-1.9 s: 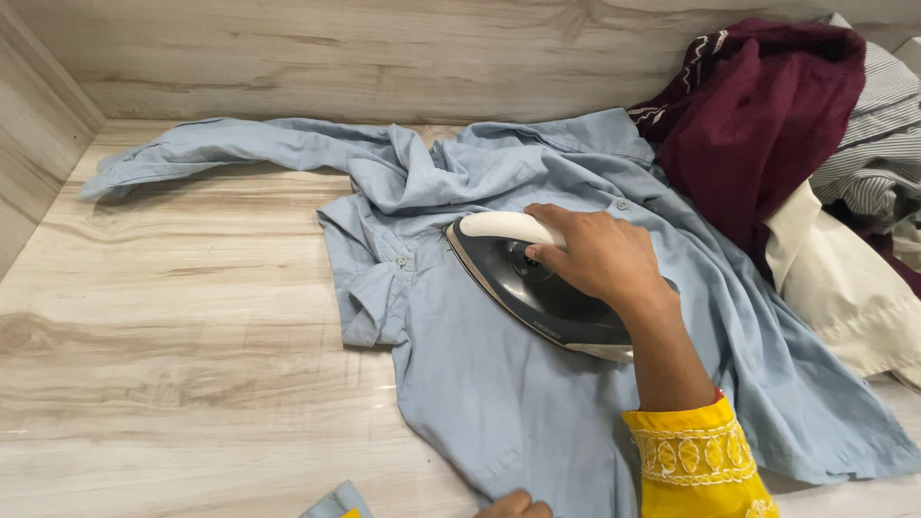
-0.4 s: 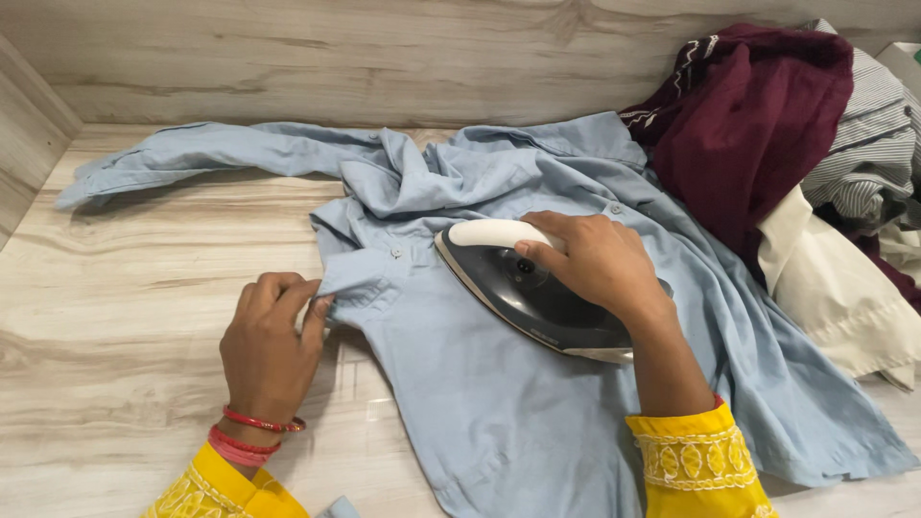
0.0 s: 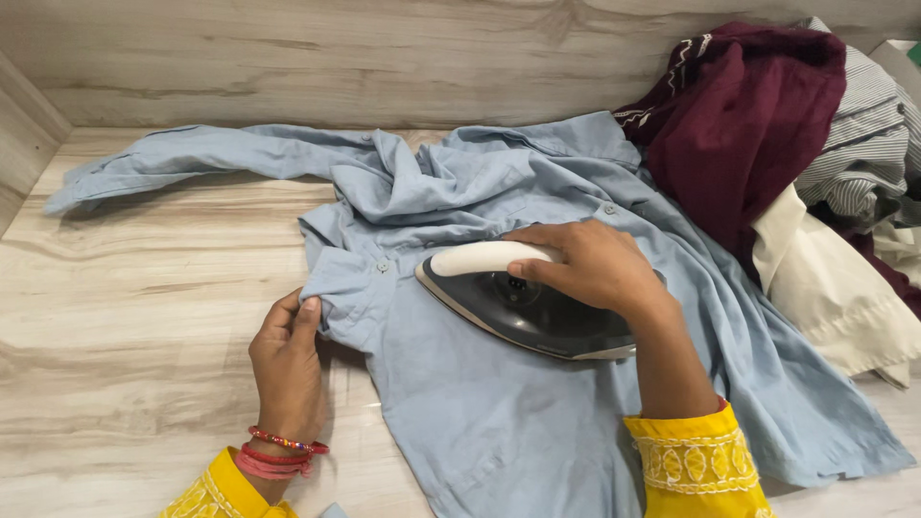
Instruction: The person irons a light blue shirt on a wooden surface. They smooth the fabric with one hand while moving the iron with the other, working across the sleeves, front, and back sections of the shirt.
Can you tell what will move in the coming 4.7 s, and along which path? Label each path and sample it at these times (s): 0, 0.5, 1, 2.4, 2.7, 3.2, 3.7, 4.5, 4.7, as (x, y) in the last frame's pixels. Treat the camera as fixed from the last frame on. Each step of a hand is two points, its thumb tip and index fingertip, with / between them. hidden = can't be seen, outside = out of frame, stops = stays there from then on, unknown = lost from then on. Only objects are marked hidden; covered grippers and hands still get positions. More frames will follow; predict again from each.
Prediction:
black iron with white handle: (524, 298) (522, 296) (513, 316) (509, 305) (516, 294) (515, 299) (529, 311) (485, 322) (471, 355)
light blue shirt: (583, 309) (584, 306) (582, 310) (578, 310) (574, 309) (572, 309) (553, 298) stops
left hand: (313, 301)/(319, 289) (338, 338)/(307, 320) (331, 327)/(326, 307) (343, 277)/(365, 248) (350, 257)/(352, 243) (363, 341)/(351, 323) (398, 324)/(407, 300) (379, 297)/(392, 269) (389, 319)/(395, 276)
right hand: (515, 272)/(514, 240) (506, 282)/(499, 240) (510, 312)/(498, 270) (490, 283)/(495, 248) (491, 258)/(503, 234) (501, 280)/(504, 242) (528, 305)/(516, 254) (465, 322)/(450, 273) (475, 373)/(440, 322)

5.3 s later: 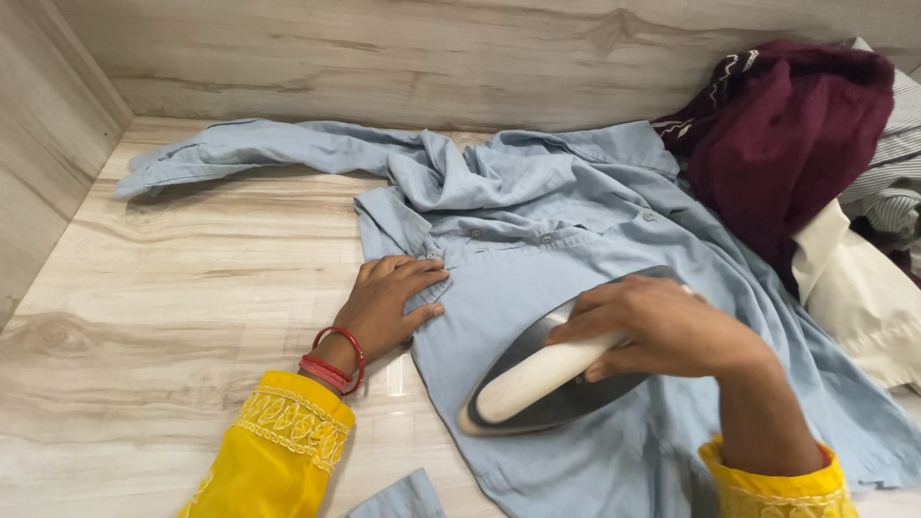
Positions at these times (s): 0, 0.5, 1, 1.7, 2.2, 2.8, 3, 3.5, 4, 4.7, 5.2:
black iron with white handle: (573, 360) (554, 389) (538, 379) (606, 282) (508, 404) (616, 290) (555, 342) (537, 345) (830, 262) outside (901, 359)
light blue shirt: (612, 305) (612, 305) (612, 305) (612, 305) (612, 305) (612, 305) (612, 305) (542, 297) (446, 325) (441, 312) (414, 327)
left hand: (439, 313)/(446, 275) (441, 314)/(449, 276) (439, 313)/(451, 279) (429, 314)/(450, 281) (423, 311)/(448, 283) (424, 310)/(450, 281) (422, 307)/(452, 273) (298, 321)/(331, 285) (389, 278)/(407, 251) (602, 437)/(622, 372) outside/(626, 495)
right hand: (597, 389)/(547, 339) (579, 419)/(528, 364) (555, 413)/(504, 357) (602, 271)/(588, 225) (519, 442)/(465, 384) (613, 277)/(612, 231) (555, 348)/(528, 289) (547, 360)/(545, 295) (850, 265)/(884, 258) (918, 408)/outside (631, 329)/(640, 292)

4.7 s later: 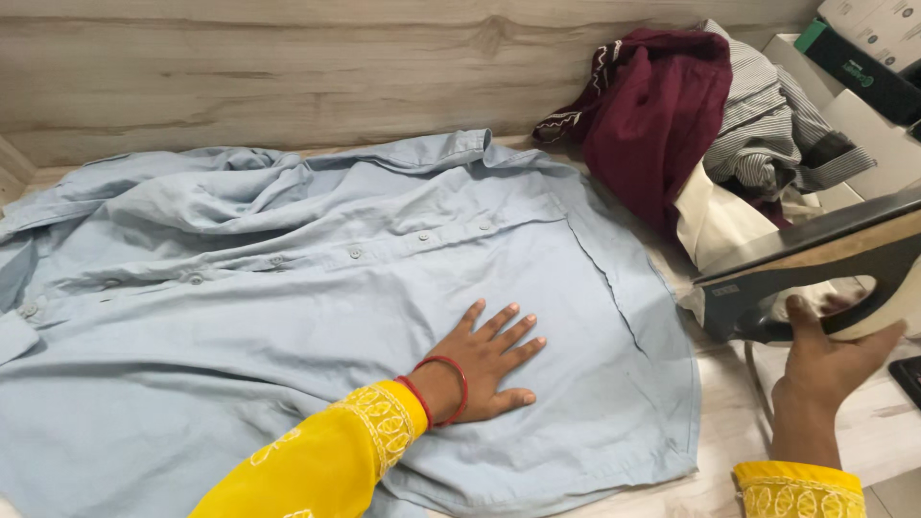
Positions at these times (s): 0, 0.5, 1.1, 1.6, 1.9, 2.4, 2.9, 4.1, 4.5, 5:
black iron with white handle: (813, 273) (754, 278) (754, 278) (754, 278) (754, 278) (754, 278) (754, 278) (512, 305) (531, 251) (557, 285)
light blue shirt: (367, 317) (338, 334) (349, 342) (347, 349) (348, 333) stops
left hand: (532, 400)/(542, 339) (530, 488)/(564, 449) (457, 372)/(456, 313) (369, 249)/(361, 228) (332, 226)/(310, 195) (435, 271)/(418, 230) (557, 355)/(556, 301) (574, 483)/(610, 447) (576, 481)/(607, 451) (449, 269)/(438, 227)
right hand: (790, 320)/(863, 309) (541, 299)/(543, 264) (515, 260)/(532, 235) (534, 191)/(572, 148) (531, 217)/(547, 186) (491, 292)/(493, 245) (694, 242)/(735, 210) (522, 289)/(510, 272) (533, 218)/(527, 208) (575, 291)/(543, 262)

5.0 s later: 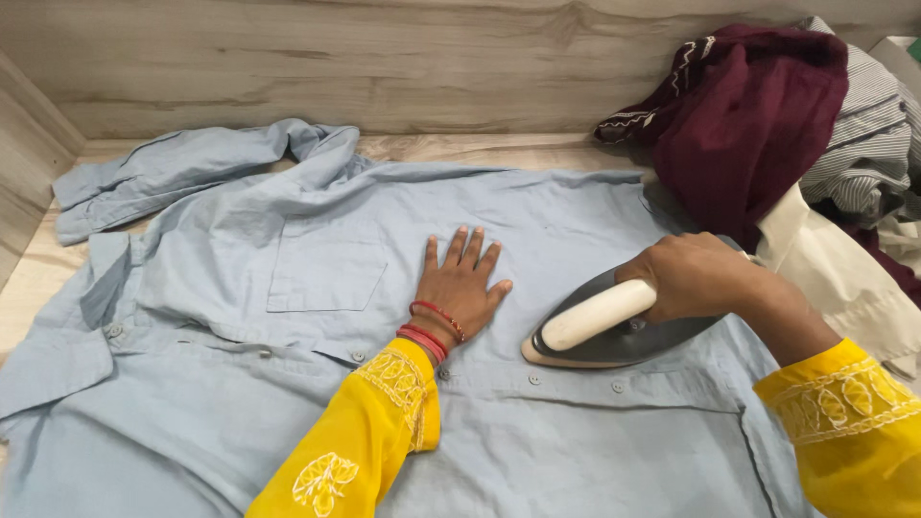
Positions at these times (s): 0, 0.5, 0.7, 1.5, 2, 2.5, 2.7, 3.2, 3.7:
black iron with white handle: (626, 314) (601, 220) (621, 215) (657, 259) (604, 206) (588, 251) (549, 215) (566, 309) (651, 231)
left hand: (509, 283)/(499, 236) (498, 288)/(490, 247) (498, 288)/(490, 247) (494, 286)/(488, 245) (492, 283)/(485, 243) (471, 265)/(467, 233) (455, 244)/(445, 206) (428, 229)/(421, 199) (433, 230)/(430, 207)
right hand: (652, 325)/(615, 288) (601, 186)/(595, 167) (624, 180)/(616, 163) (640, 246)/(641, 216) (568, 166)/(596, 147) (574, 249)/(564, 220) (515, 178)/(530, 157) (577, 332)/(536, 295) (628, 182)/(647, 170)

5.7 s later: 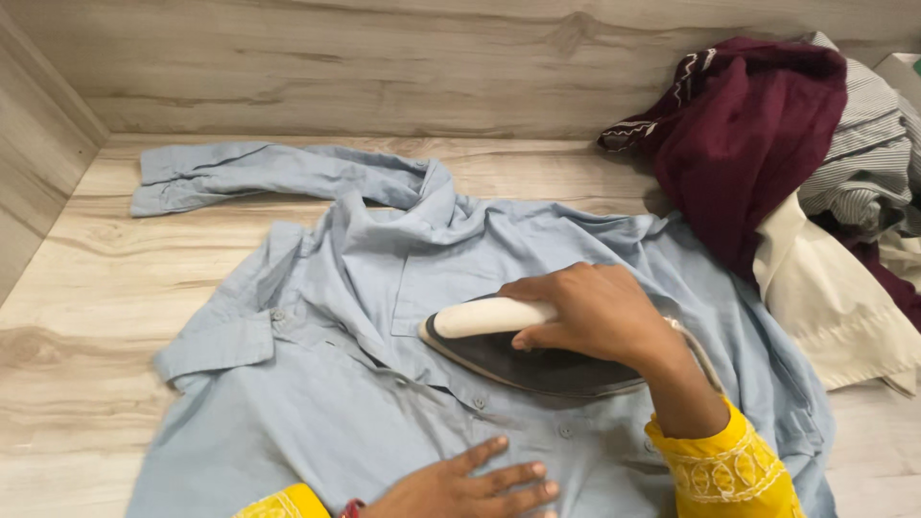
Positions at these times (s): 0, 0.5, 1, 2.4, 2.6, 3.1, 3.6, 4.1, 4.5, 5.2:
black iron with white handle: (540, 345) (585, 297) (548, 336) (586, 261) (583, 256) (600, 249) (562, 229) (543, 221) (531, 222) (563, 205)
light blue shirt: (468, 381) (469, 393) (477, 390) (466, 336) (468, 344) stops
left hand: outside/(541, 507) outside/(565, 501) (436, 199)/(402, 197) (455, 171)/(477, 164) (469, 180)/(476, 180) (454, 191)/(467, 181) (460, 198)/(459, 163) (446, 175)/(457, 161) (393, 241)/(394, 203) (391, 241)/(389, 202)
right hand: (521, 346)/(503, 282) (550, 272)/(556, 231) (539, 354)/(510, 300) (569, 218)/(573, 202) (568, 217)/(573, 201) (580, 204)/(598, 192) (536, 181)/(567, 175) (513, 185)/(538, 166) (499, 201)/(519, 171) (533, 163)/(564, 145)

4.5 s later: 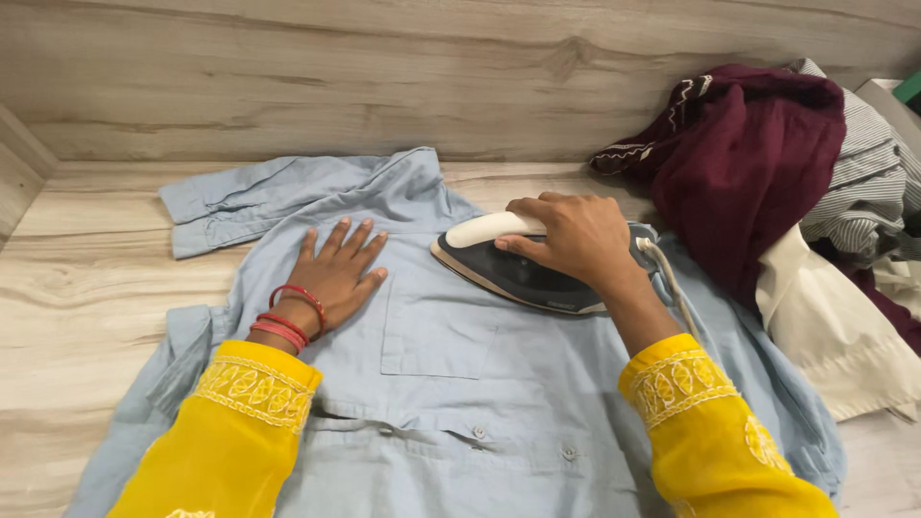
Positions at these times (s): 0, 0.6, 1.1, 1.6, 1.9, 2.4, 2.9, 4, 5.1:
black iron with white handle: (532, 259) (563, 239) (627, 308) (493, 417) (523, 337) (528, 385) (360, 349) (329, 306) (442, 284)
left hand: (384, 278)/(385, 236) (382, 277)/(380, 235) (404, 314)/(402, 268) outside outside outside (489, 515)/(499, 504) (218, 293)/(206, 305) (211, 288)/(202, 297)
right hand: (499, 238)/(518, 205) (531, 196)/(562, 177) (608, 282)/(621, 241) (493, 400)/(466, 343) (515, 312)/(500, 269) (537, 396)/(490, 342) (349, 342)/(319, 296) (285, 286)/(294, 248) (418, 254)/(419, 214)

